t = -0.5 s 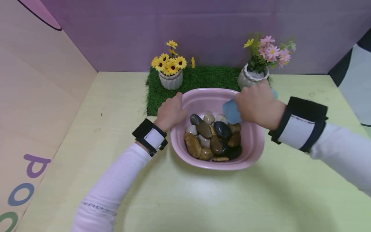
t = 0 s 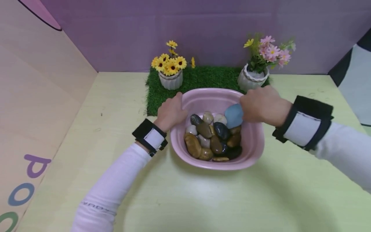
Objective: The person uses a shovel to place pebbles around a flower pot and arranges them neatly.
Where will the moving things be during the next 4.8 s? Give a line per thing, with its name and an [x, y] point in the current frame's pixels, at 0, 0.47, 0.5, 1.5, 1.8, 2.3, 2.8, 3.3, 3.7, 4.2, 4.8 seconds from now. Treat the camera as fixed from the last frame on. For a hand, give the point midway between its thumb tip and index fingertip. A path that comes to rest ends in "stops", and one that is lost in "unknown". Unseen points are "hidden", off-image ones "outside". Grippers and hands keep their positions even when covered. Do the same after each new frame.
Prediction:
small blue shovel: [235, 115] [236, 116] [235, 116] [227, 112] [224, 112] [218, 112] [214, 109] [210, 109] [208, 111] [208, 112] [206, 117]
flat off-white pebble: [220, 119] [220, 120] [219, 120] [216, 117] [214, 118] [209, 117] [202, 114] [200, 116] [198, 117] [198, 120] [196, 124]
rounded beige pebble: [208, 117] [208, 117] [208, 117] [205, 117] [202, 116] [198, 116] [191, 118] [190, 120] [189, 122] [188, 123] [186, 126]
right hand: [250, 112] [251, 117] [250, 118] [239, 112] [236, 112] [231, 112] [228, 108] [221, 107] [216, 107] [216, 109] [214, 114]

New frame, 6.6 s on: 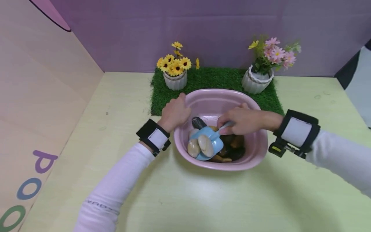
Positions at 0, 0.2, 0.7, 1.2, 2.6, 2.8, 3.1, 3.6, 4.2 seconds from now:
small blue shovel: [214, 137] [214, 137] [220, 124] [231, 110] [262, 77] [267, 75] [270, 74] [277, 77] hidden
flat off-white pebble: [205, 145] [205, 144] [212, 130] [221, 114] [252, 74] [257, 72] [260, 71] [266, 73] hidden
rounded beige pebble: [194, 148] [192, 146] [199, 131] [208, 114] [240, 72] [245, 69] [248, 68] [255, 70] hidden
right hand: [221, 133] [221, 133] [228, 120] [237, 106] [272, 76] [277, 75] [280, 75] [288, 79] unknown

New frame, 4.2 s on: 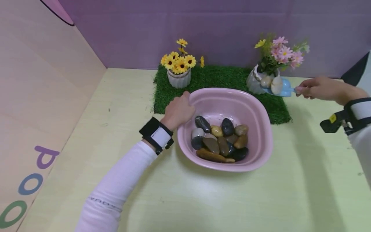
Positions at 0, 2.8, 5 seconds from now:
flat off-white pebble: hidden [271, 98] [270, 107]

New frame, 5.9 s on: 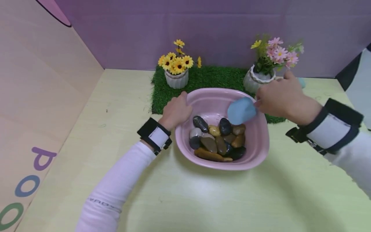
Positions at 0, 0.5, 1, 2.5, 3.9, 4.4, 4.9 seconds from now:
small blue shovel: [244, 110] [240, 113] [235, 115] [226, 120] [215, 123] [212, 132] [212, 133]
large black oval pebble: [225, 126] [225, 126] [223, 126] [214, 122] [204, 129] [200, 135] [200, 136]
small yellow pebble: [214, 130] [214, 130] [214, 130] [207, 130] [194, 138] [193, 144] [193, 145]
right hand: [260, 104] [254, 107] [247, 107] [236, 115] [222, 120] [217, 128] [218, 130]

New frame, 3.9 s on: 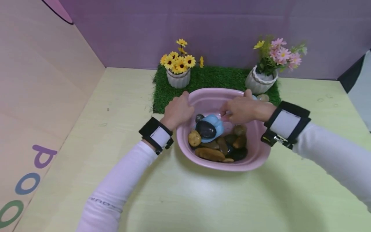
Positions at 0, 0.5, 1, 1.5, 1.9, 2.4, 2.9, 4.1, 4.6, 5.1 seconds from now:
small blue shovel: [217, 124] [213, 132] [214, 133] [216, 134] [216, 134] [215, 134] [215, 134] [222, 131] [226, 122] [234, 107]
large black oval pebble: [206, 130] [201, 135] [202, 136] [203, 135] [203, 135] [202, 135] [202, 134] [209, 132] [213, 123] [220, 108]
small yellow pebble: [195, 138] [194, 144] [194, 145] [194, 144] [192, 143] [192, 143] [189, 140] [193, 136] [196, 127] [204, 110]
right hand: [224, 120] [219, 128] [220, 130] [222, 132] [222, 131] [221, 132] [222, 132] [228, 130] [231, 120] [238, 108]

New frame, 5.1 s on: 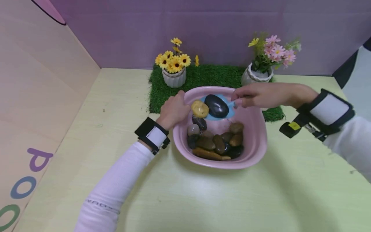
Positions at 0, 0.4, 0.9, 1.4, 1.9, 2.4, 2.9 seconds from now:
small blue shovel: [230, 105] [236, 97] [245, 87] [258, 77] [262, 78] [262, 83] [260, 92]
large black oval pebble: [216, 106] [223, 96] [232, 84] [246, 72] [250, 72] [251, 80] [250, 88]
small yellow pebble: [200, 109] [206, 97] [216, 84] [230, 69] [235, 69] [238, 75] [237, 83]
right hand: [234, 106] [242, 98] [250, 87] [265, 76] [269, 80] [268, 85] [267, 90]

